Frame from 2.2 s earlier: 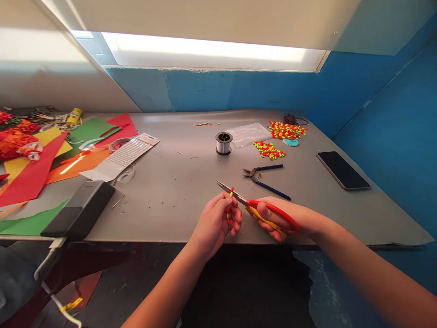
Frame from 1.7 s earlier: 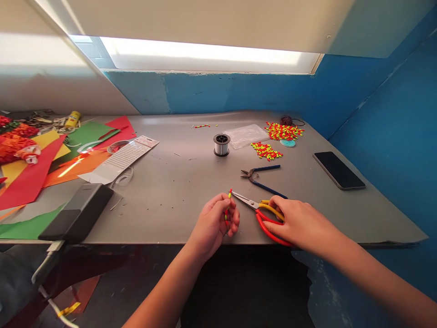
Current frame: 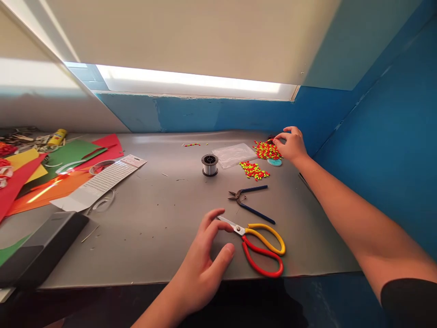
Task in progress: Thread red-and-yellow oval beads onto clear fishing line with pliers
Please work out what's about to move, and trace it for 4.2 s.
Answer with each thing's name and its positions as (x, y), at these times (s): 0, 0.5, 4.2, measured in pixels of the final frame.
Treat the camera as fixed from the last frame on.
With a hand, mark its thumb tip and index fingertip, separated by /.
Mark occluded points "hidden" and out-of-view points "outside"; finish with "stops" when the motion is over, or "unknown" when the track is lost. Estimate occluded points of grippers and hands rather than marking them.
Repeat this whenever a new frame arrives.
left hand: (230, 241)/(233, 233) (214, 158)/(204, 142) unknown
right hand: (273, 136)/(276, 129) (279, 139)/(284, 133) (292, 218)/(299, 242)

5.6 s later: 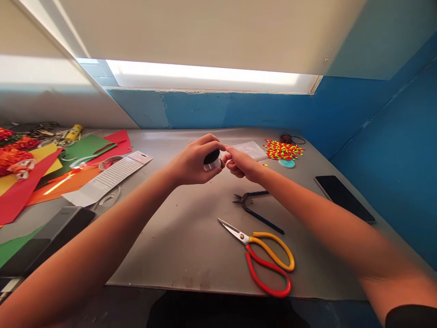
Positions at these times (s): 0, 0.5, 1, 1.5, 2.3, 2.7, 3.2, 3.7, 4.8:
black spool of clear fishing line: (212, 160) (200, 154) (199, 153) (195, 156) stops
left hand: (218, 167)/(227, 153) (205, 160)/(210, 149) (206, 155)/(204, 146) (233, 170)/(239, 158) (260, 200)/(258, 204) (249, 197)/(249, 201) (244, 190)/(245, 179) (240, 188)/(245, 182) (243, 191)/(246, 190)
right hand: (218, 158)/(217, 159) (251, 172)/(260, 184) (323, 183)/(344, 206) (331, 201)/(345, 228) (272, 155)/(283, 186) (259, 168)/(265, 176) (251, 187)/(255, 189) (259, 190)/(260, 190) unknown

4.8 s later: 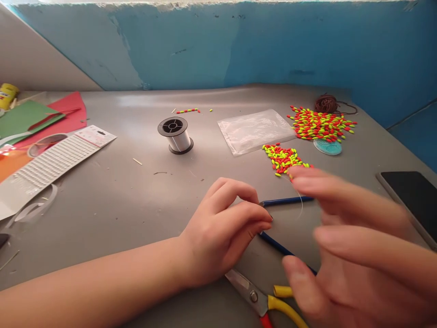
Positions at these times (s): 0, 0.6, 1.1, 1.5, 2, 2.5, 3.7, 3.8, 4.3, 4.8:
left hand: (261, 221)/(269, 222) (258, 212)/(265, 213) (251, 223)/(260, 220) (252, 259)/(262, 267) (261, 214)/(264, 221) (266, 217)/(267, 221) (265, 215)/(264, 223) stops

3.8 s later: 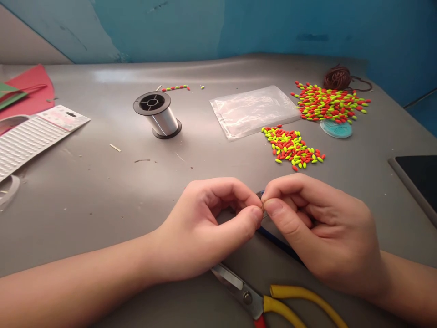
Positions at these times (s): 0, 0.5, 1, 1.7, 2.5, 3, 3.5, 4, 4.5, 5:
thin metal needle: hidden hidden hidden hidden hidden hidden (239, 207) (266, 218) (263, 206) hidden
left hand: (263, 210)/(261, 220) (262, 215)/(262, 219) (262, 212)/(259, 217) (260, 211)/(259, 220) (258, 222)/(262, 231) (257, 211)/(256, 220) (258, 218)/(257, 224) (259, 213)/(256, 218) (250, 216)/(282, 203) (256, 210)/(278, 207)
right hand: (268, 202)/(266, 214) (268, 201)/(266, 215) (269, 203)/(266, 206) (268, 201)/(271, 217) (280, 206)/(283, 219) (273, 197)/(267, 193) (271, 207)/(271, 214) (265, 198)/(265, 205) (269, 183)/(269, 203) (262, 198)/(256, 213)

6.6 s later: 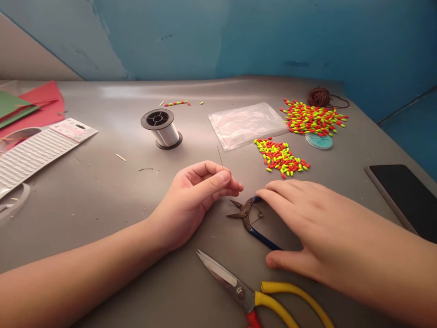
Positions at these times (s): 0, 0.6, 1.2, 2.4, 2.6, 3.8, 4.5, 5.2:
blue-handled pliers: (257, 217) (273, 205) (270, 204) (260, 235) (261, 235) (264, 204) stops
thin metal needle: (220, 158) (218, 160) (244, 185) (232, 232) (233, 232) (243, 195) stops
length of clear fishing line: hidden (210, 216) (218, 238) (214, 247) (215, 247) (223, 243) (222, 243) hidden
left hand: (234, 172)/(231, 180) (230, 175)/(224, 185) (251, 204)/(236, 210) (266, 167)/(266, 180) (268, 167)/(267, 179) (241, 171)/(238, 183) (241, 169)/(239, 183) (243, 176)/(241, 187)
right hand: (268, 252)/(266, 212) (293, 217)/(291, 219) (276, 215)/(281, 216) (276, 233)/(281, 238) (276, 234)/(280, 238) (268, 208)/(277, 213) (267, 206)/(276, 213) (270, 204)/(279, 210)

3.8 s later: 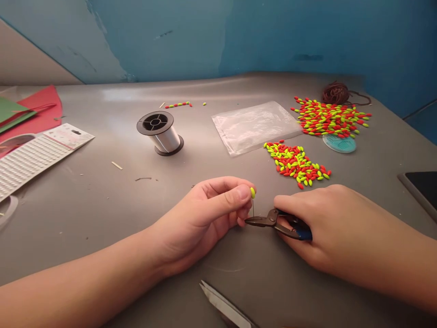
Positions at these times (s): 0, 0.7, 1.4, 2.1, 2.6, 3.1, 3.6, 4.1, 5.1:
blue-handled pliers: (280, 220) (280, 219) (280, 219) (281, 216) (287, 213) (294, 210) (289, 210) (287, 203) hidden
yellow oval bead: (253, 192) (252, 192) (256, 196) (257, 200) (252, 193) (261, 206) hidden hidden hidden
thin metal needle: (253, 209) (253, 206) (254, 208) (256, 207) (251, 195) (260, 198) (261, 197) (259, 189) hidden
length of clear fishing line: (232, 270) (230, 269) hidden hidden (210, 247) (209, 260) (206, 263) (201, 249) (259, 182)
left hand: (256, 189)/(253, 203) (256, 186)/(253, 204) (258, 193)/(255, 206) (258, 199)/(257, 209) (256, 190)/(252, 202) (266, 203)/(265, 214) (269, 200)/(269, 220) (259, 198)/(248, 215) (258, 203)/(237, 216)

